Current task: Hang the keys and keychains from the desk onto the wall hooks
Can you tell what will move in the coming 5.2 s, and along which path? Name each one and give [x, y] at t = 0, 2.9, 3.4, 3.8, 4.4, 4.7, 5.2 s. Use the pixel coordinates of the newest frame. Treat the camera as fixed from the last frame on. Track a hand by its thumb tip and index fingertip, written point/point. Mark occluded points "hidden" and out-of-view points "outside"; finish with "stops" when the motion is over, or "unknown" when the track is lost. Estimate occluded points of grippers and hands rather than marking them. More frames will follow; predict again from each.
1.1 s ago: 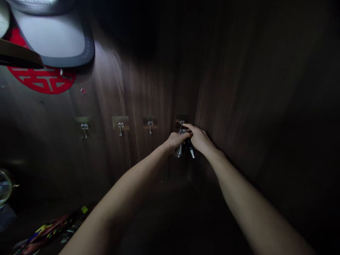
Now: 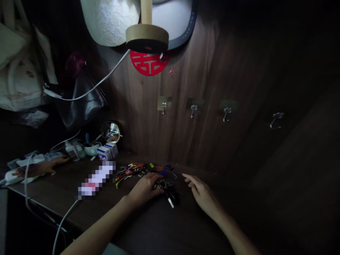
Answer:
key bunch with silver fob and round tags: [166, 190] [95, 195] stops
left hand: [163, 192]/[166, 179] [124, 158]/[130, 162] [133, 168]/[134, 166] [137, 173]/[141, 173] [138, 174]/[142, 175] [137, 170]/[140, 171] [138, 167]/[140, 169]
right hand: [193, 187]/[182, 175] [169, 173]/[164, 182] [151, 186]/[148, 178] [167, 183]/[164, 182] [163, 180]/[159, 172] [146, 176]/[143, 174] [152, 167]/[152, 171]

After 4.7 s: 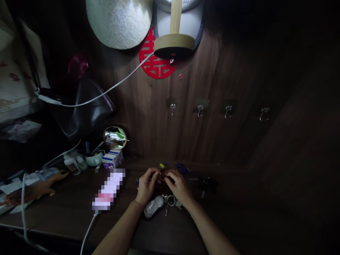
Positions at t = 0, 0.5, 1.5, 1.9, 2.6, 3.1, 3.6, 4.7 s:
key on brown strap: [162, 176] [166, 171] [173, 128] [169, 123] [171, 127] stops
multicolored braided cord keychain: [145, 184] [145, 184] [145, 184] [145, 184] [145, 184] [145, 184] [145, 184] [137, 184]
key bunch with red tag: [166, 188] [166, 188] [166, 188] [166, 188] [166, 188] [166, 188] [166, 188] [188, 187]
left hand: [158, 173]/[159, 173] [157, 170]/[158, 172] [155, 167]/[157, 173] [155, 167]/[158, 173] [155, 167]/[157, 173] [148, 165]/[150, 166] [142, 167]/[143, 166] [146, 170]/[146, 166]
right hand: [167, 177]/[163, 176] [175, 167]/[174, 171] [175, 122]/[174, 114] [171, 121]/[170, 112] [172, 139]/[170, 129] [170, 174]/[166, 164] [172, 187]/[168, 172] [198, 183]/[188, 176]

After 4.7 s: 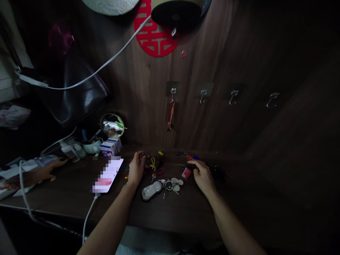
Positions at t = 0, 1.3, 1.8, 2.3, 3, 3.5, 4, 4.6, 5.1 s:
small dark-headed key: hidden hidden [160, 162] [169, 150] [176, 110] [174, 107] stops
multicolored braided cord keychain: [134, 171] [126, 173] stops
left hand: [145, 157]/[145, 153] [156, 162]/[156, 162] [156, 161]/[157, 163] [153, 158]/[154, 163] stops
right hand: [196, 170]/[186, 163] [169, 171]/[166, 174] [159, 162]/[159, 164] [169, 150]/[169, 153] [178, 106]/[181, 108] [174, 107]/[174, 110] [172, 111]/[171, 113] [170, 138]/[170, 140] [170, 162]/[166, 162]

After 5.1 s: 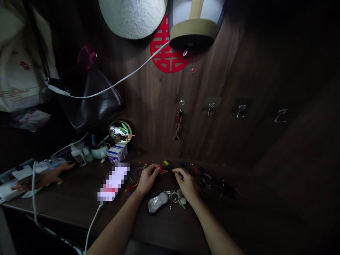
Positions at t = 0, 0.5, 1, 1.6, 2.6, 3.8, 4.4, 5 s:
key on red cord loop: [159, 170] [163, 172] [163, 172] [166, 166] [164, 166] [169, 166] [172, 156] [179, 120]
left hand: [161, 168]/[162, 171] [159, 168]/[163, 168] [160, 168]/[164, 167] [164, 171]/[170, 170] [162, 168]/[161, 160] [164, 172]/[164, 170] [164, 168]/[163, 170] [163, 167]/[164, 167]
right hand: [176, 173]/[172, 172] [172, 175]/[168, 174] [168, 173]/[168, 165] [175, 170]/[170, 159] [176, 168]/[176, 160] [184, 165]/[186, 161] [183, 151]/[180, 143] [187, 119]/[182, 104]

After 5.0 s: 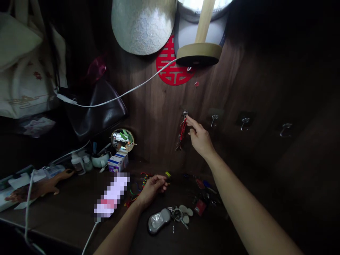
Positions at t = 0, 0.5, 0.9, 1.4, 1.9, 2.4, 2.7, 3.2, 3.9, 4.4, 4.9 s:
blue-headed key on yellow cord: hidden hidden hidden hidden [161, 184] [169, 184] [170, 181] [170, 178] [170, 176] stops
left hand: [166, 180]/[166, 180] [166, 180]/[165, 180] [165, 181]/[165, 180] [163, 178]/[162, 177] [153, 173]/[153, 172] [168, 188]/[169, 185] [167, 182]/[170, 181] [168, 186]/[169, 176] [168, 184]/[168, 177] [166, 181]/[171, 182] [166, 182]/[169, 180]
right hand: [191, 131]/[186, 116] [188, 134]/[185, 119] [185, 147]/[186, 131] [182, 175]/[177, 162] [172, 190]/[165, 191] [177, 182]/[176, 179] [185, 179]/[183, 171] [185, 178]/[182, 169] [185, 178]/[182, 167] [182, 180]/[182, 166] [185, 178]/[183, 163]

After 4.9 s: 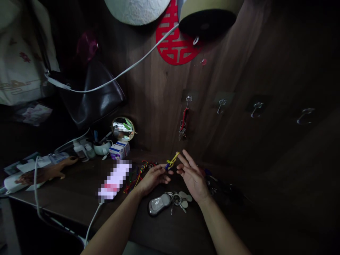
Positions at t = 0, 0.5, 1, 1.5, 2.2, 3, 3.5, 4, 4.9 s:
blue-headed key on yellow cord: [172, 162] [184, 141] [188, 114] [187, 116] stops
multicolored braided cord keychain: [138, 177] [138, 177] [138, 177] [138, 177] [138, 177] [138, 177] [137, 179] [155, 170] [173, 185]
left hand: [167, 170]/[170, 167] [169, 171]/[171, 169] [168, 170]/[170, 169] [168, 170]/[170, 169] [168, 171]/[170, 169] [162, 168]/[163, 165] [147, 169]/[148, 164] [161, 167]/[156, 162] [171, 178]/[171, 171]
right hand: [185, 165]/[185, 151] [190, 142]/[191, 131] [192, 119]/[192, 103] [190, 120]/[187, 107] [188, 144]/[184, 134] [181, 177]/[172, 170] [182, 178]/[172, 171] [175, 175]/[170, 167] [176, 173]/[172, 165]

